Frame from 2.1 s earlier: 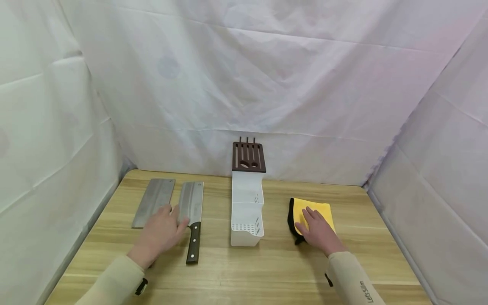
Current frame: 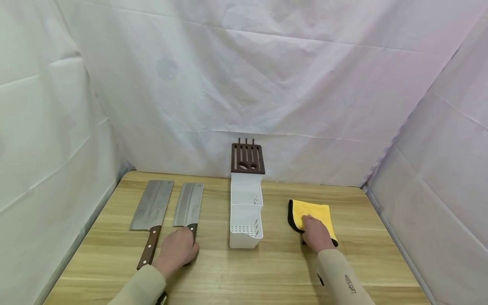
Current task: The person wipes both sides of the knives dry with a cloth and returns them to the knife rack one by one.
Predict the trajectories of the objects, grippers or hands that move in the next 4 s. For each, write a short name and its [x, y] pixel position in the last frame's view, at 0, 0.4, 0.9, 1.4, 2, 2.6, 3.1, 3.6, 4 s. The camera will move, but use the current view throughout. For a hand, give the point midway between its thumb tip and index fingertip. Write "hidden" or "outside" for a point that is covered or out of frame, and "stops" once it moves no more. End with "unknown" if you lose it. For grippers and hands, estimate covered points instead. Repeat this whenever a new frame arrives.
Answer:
cleaver with dark olive handle: [188, 214] [185, 212] [184, 208] [186, 204] [195, 189] [203, 182] [214, 178] [229, 180] [232, 181]
yellow cloth with black trim: [312, 220] [312, 220] [313, 218] [312, 215] [308, 208] [295, 195] [288, 176] [277, 159] [252, 155]
left hand: [189, 247] [183, 243] [181, 236] [181, 230] [190, 216] [194, 212] [203, 209] [216, 210] [220, 210]
right hand: [308, 231] [309, 231] [310, 225] [312, 222] [312, 215] [302, 198] [296, 180] [283, 164] [261, 163]

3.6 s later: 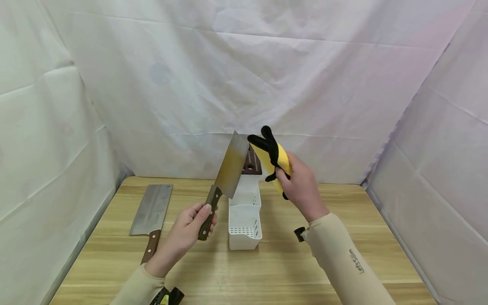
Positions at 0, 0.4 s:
yellow cloth with black trim: [271, 158] [246, 155]
right hand: [279, 164] [256, 163]

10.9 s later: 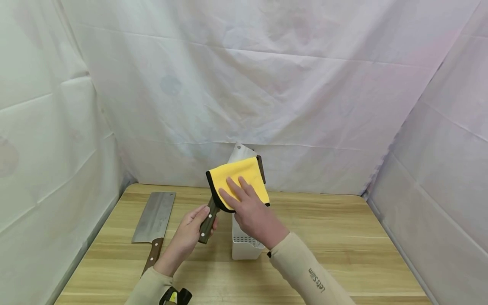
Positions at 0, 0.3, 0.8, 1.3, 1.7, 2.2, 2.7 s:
yellow cloth with black trim: [238, 183] [235, 185] [238, 184] [243, 179] [248, 176] [250, 174] [254, 169]
right hand: [229, 201] [226, 204] [229, 201] [235, 196] [237, 192] [241, 187] [245, 179]

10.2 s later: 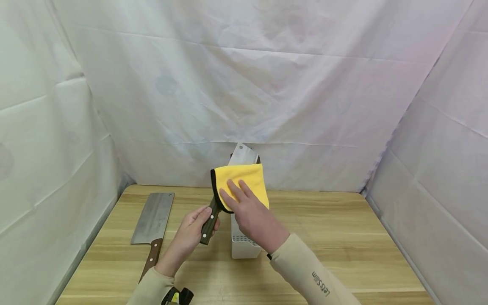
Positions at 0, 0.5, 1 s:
yellow cloth with black trim: [239, 187] [239, 187] [245, 179]
right hand: [229, 200] [230, 201] [237, 191]

